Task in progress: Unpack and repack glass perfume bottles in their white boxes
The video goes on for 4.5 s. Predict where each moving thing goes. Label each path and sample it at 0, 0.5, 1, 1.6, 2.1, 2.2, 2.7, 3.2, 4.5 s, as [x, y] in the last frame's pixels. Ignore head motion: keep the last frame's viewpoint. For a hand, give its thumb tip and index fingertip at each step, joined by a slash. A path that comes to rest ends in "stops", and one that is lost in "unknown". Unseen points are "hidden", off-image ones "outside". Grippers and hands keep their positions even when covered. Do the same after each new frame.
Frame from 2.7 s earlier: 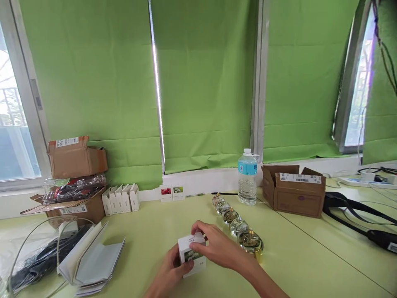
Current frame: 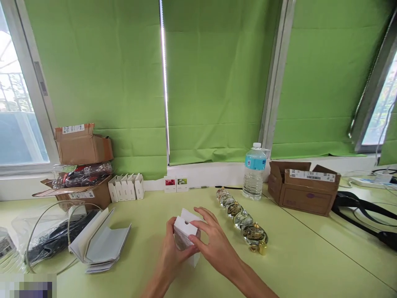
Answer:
left hand: [195, 242]/[180, 220] [187, 239]/[188, 224] [187, 242]/[189, 233] [187, 243]/[172, 212] [183, 245]/[184, 236] [181, 245]/[184, 235] [175, 249]/[185, 235] [173, 250]/[185, 235] [173, 245]/[184, 230]
right hand: [192, 235]/[189, 227] [197, 243]/[197, 244] [199, 231]/[200, 241] [197, 231]/[199, 235] [197, 229]/[195, 229] [196, 229]/[195, 229] [197, 244]/[191, 242] [195, 243]/[188, 242] [198, 238]/[193, 239]

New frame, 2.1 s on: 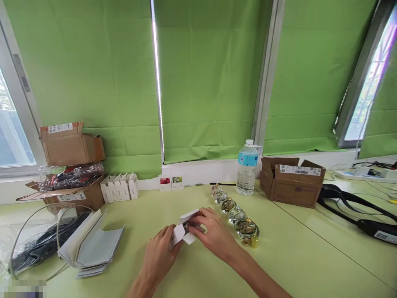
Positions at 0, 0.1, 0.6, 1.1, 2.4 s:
left hand: [177, 242]/[178, 234] [176, 243]/[179, 232] [170, 247]/[180, 233] [168, 248]/[180, 232] [168, 243]/[178, 227]
right hand: [191, 227]/[189, 226] [190, 226]/[189, 227] [191, 241]/[186, 239] [189, 240]/[182, 239] [192, 235]/[187, 236]

